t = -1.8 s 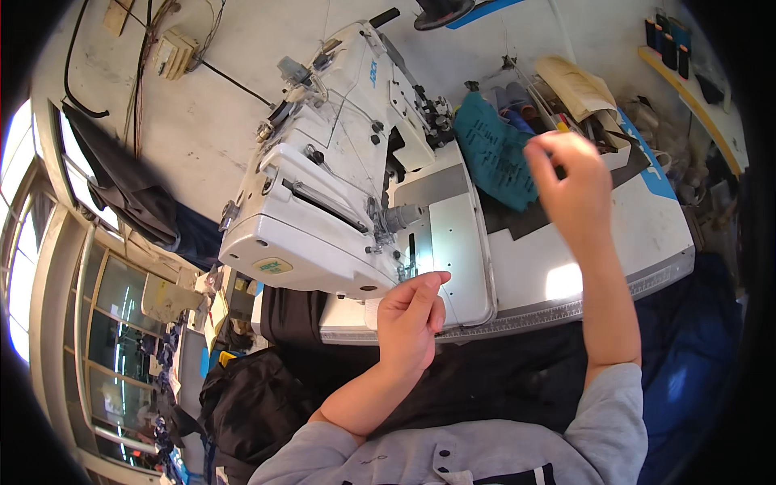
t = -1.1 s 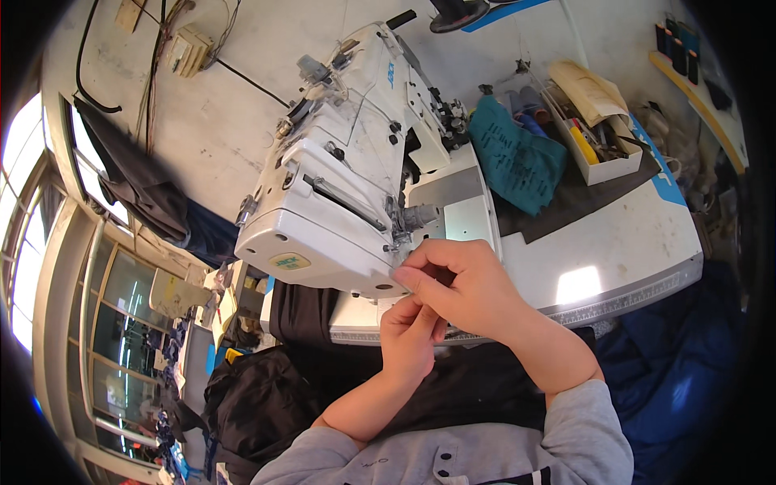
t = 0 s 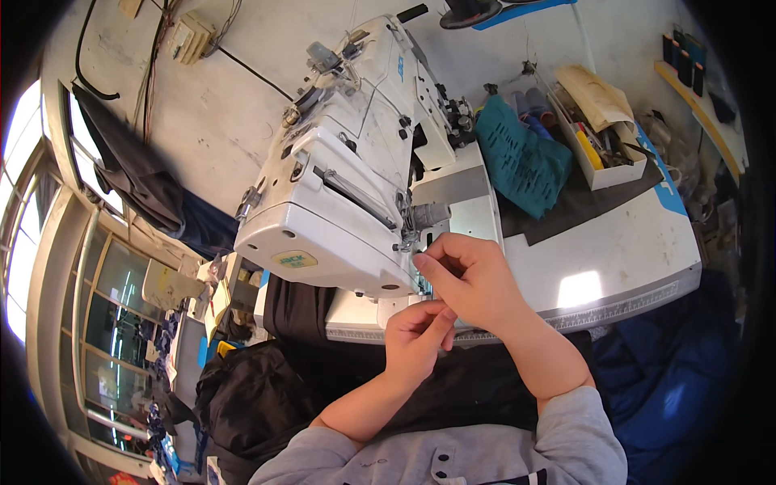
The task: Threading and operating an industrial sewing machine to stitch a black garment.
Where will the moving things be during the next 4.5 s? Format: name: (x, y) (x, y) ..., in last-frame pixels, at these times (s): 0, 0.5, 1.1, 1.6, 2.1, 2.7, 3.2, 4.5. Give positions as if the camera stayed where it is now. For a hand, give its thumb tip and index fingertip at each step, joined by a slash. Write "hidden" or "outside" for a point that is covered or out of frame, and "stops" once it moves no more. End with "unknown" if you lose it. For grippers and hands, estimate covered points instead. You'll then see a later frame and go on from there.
metal tweezers: (639, 149) (639, 149) (639, 149) (639, 149) (633, 149) (664, 212) (466, 375) (464, 369)
thin dark sewing thread: (415, 257) (425, 275) (436, 343) (457, 360) (472, 371) (448, 363) (433, 364) (443, 356)
left hand: (446, 312)/(454, 303) (444, 319)/(451, 315) (457, 389)/(462, 386) (450, 362)/(455, 355) (466, 374)/(468, 373) (433, 366)/(438, 367) (417, 357)/(428, 362) (428, 370)/(423, 352)
right hand: (426, 261)/(432, 270) (428, 277)/(433, 279) (436, 346)/(446, 342) (457, 373)/(465, 368) (630, 168)/(638, 167) (645, 226)/(636, 214) (476, 378)/(469, 385) (472, 375)/(466, 381)

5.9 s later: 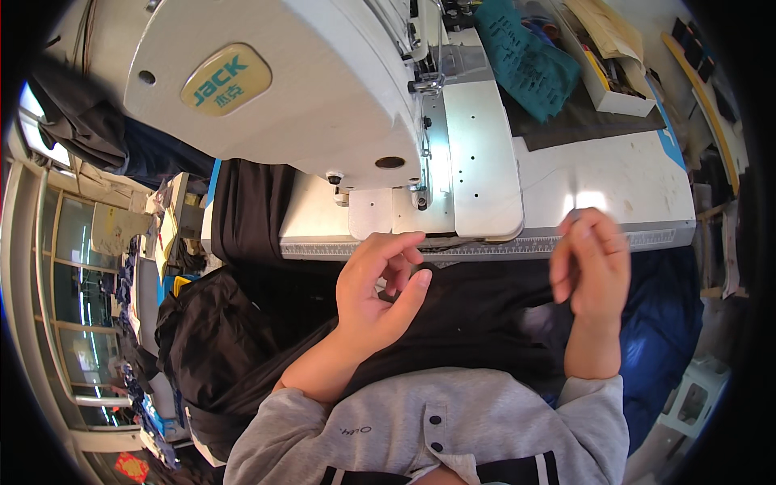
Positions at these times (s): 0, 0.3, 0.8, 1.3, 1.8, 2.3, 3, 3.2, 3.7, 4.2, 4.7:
metal tweezers: (574, 209) (496, 217) (455, 196) (453, 194) (450, 195) (453, 199) (453, 219) (454, 217) (453, 219) (452, 221) (462, 188)
thin dark sewing thread: (560, 179) (481, 179) (472, 163) (471, 162) (470, 161) (468, 164) (463, 166) (467, 170) (467, 171) (467, 173) (437, 178)
left hand: (426, 272)/(421, 239) (426, 237)/(427, 212) (409, 219)/(409, 209) (410, 220)/(410, 212) (411, 219)/(411, 211) (412, 218)/(412, 210) (409, 215)/(395, 201) (410, 215)/(400, 210) (412, 217)/(403, 214) (414, 218)/(404, 214) (410, 221)/(398, 217)
right hand: (579, 225)/(561, 231) (521, 223)/(522, 228) (478, 209)/(483, 213) (477, 205)/(481, 208) (474, 208)/(477, 209) (475, 211)/(479, 210) (476, 223)/(482, 227) (475, 222)/(479, 227) (475, 222)/(483, 233) (476, 221)/(485, 232) (481, 188)/(495, 200)

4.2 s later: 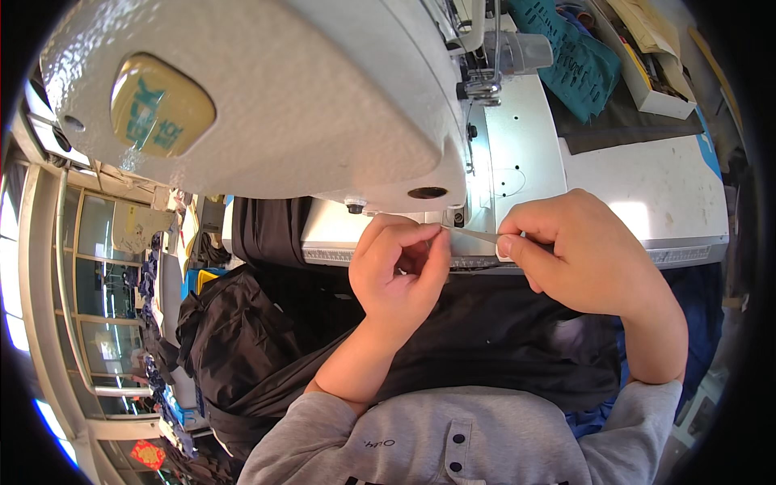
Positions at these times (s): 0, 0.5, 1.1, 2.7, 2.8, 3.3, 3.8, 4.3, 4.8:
metal tweezers: (487, 238) (503, 198) (498, 197) (565, 315) (655, 130) (686, 78) (674, 67) (700, 108) (700, 108)
black garment: (467, 335) (467, 335) (467, 335) (467, 335) (467, 335) (467, 335) (467, 335) (518, 339) (441, 373)
thin dark sewing thread: (507, 184) (473, 189) (466, 191) hidden hidden hidden hidden hidden hidden
left hand: (445, 234)/(434, 230) (441, 237)/(428, 233) (439, 237)/(427, 236) (465, 260)/(464, 248) (453, 280)/(451, 274) (455, 303)/(456, 301) (450, 314)/(454, 310) (490, 354)/(504, 325) (539, 416)/(581, 367)
right hand: (516, 243)/(525, 253) (522, 202)/(536, 215) (519, 199)/(531, 212) (586, 297)/(581, 300) (663, 143)/(653, 145) (694, 95)/(693, 94) (685, 83)/(684, 82) (624, 300)/(624, 303) (577, 455)/(612, 458)

